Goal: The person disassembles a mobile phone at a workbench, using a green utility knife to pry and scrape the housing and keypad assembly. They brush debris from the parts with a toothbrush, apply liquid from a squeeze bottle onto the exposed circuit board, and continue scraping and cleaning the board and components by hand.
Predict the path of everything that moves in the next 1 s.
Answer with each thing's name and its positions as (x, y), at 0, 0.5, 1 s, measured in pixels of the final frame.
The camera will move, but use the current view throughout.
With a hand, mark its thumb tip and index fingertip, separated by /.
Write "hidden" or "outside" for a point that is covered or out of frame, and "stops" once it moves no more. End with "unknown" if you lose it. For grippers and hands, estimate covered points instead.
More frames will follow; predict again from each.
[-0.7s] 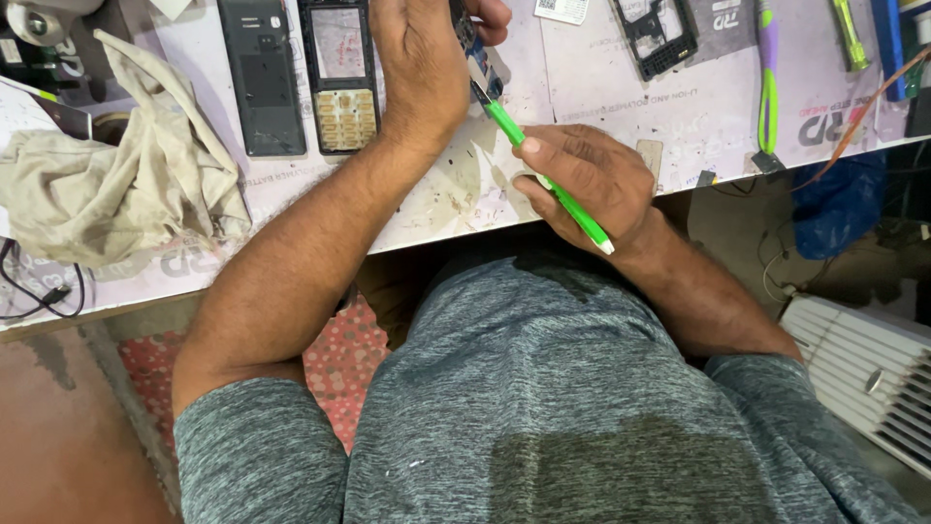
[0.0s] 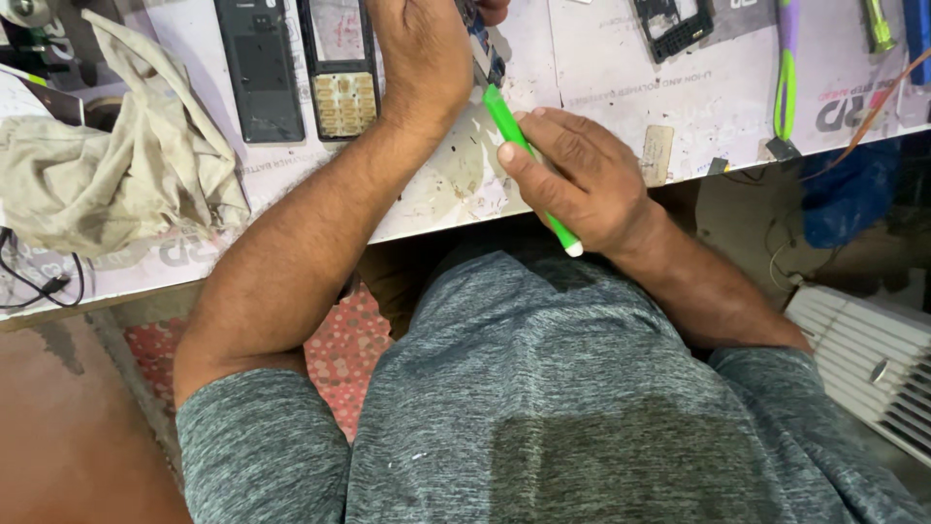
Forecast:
right hand: (510, 167)/(505, 146) (513, 162)/(505, 136) (524, 153)/(517, 139)

